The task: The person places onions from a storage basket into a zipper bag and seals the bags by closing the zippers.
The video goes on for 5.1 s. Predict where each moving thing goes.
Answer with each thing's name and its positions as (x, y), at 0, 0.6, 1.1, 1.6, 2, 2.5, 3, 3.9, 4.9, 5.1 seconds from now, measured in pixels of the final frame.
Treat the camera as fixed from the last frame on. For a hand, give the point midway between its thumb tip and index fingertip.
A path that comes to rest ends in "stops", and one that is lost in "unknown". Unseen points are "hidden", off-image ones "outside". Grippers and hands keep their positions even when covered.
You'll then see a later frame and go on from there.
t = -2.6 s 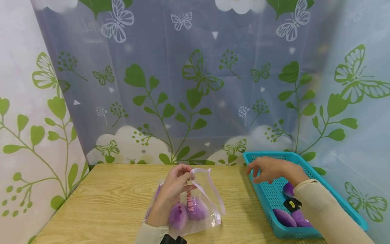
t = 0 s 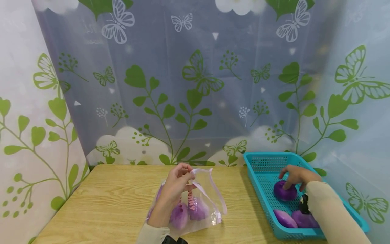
purple onion: (285, 191) (280, 190) (278, 189) (272, 182) (267, 172) (256, 172) (245, 176) (226, 188) (213, 187) (213, 187)
right hand: (276, 179) (271, 180) (268, 181) (264, 174) (258, 165) (248, 166) (237, 170) (221, 183) (209, 182) (208, 182)

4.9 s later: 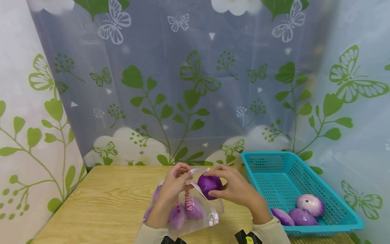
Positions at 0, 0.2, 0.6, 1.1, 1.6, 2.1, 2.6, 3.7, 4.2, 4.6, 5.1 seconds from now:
purple onion: (210, 186) (210, 186) (209, 186) (205, 190) (201, 189) (195, 190) (190, 188) hidden hidden hidden hidden
right hand: (206, 182) (206, 181) (205, 180) (206, 183) (205, 184) (203, 184) (201, 186) (205, 185) (209, 183) (224, 182) (253, 190)

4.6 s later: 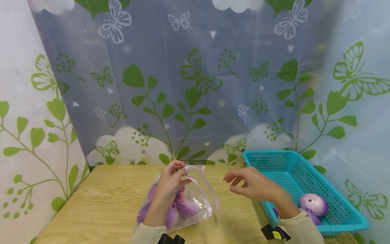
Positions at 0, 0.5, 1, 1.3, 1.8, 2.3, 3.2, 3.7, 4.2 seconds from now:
purple onion: (276, 212) (276, 212) (276, 212) (286, 218) (290, 215) (295, 217) (296, 213) (299, 216) hidden
right hand: (225, 181) (255, 190) (271, 200) (271, 204) (279, 202) (282, 207) (281, 195) (284, 205) unknown

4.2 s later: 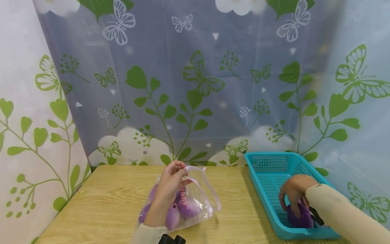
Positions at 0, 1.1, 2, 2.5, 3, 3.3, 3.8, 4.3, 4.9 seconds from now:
purple onion: hidden (272, 178) (243, 177) (234, 179) (226, 182) (221, 182) (215, 183) stops

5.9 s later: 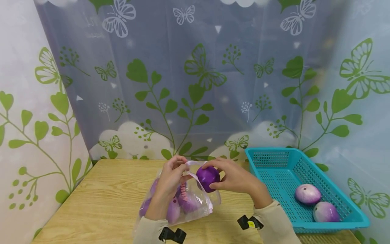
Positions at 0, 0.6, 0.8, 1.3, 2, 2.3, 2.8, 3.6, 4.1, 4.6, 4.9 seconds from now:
purple onion: (208, 179) (205, 178) (201, 182) (199, 185) (192, 186) stops
right hand: (205, 175) (205, 174) (205, 176) (206, 180) (201, 182) (202, 181) (201, 180) (239, 167) (277, 167) unknown

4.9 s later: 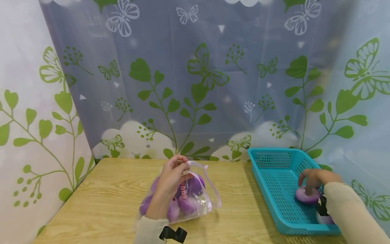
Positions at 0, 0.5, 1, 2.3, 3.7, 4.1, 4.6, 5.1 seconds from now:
purple and white onion: (307, 195) (294, 188) (289, 186) (282, 170) (231, 174) (220, 182) (213, 186) (209, 183)
right hand: (297, 185) (289, 180) (282, 177) (274, 162) (226, 168) (217, 175) (210, 178) (206, 176)

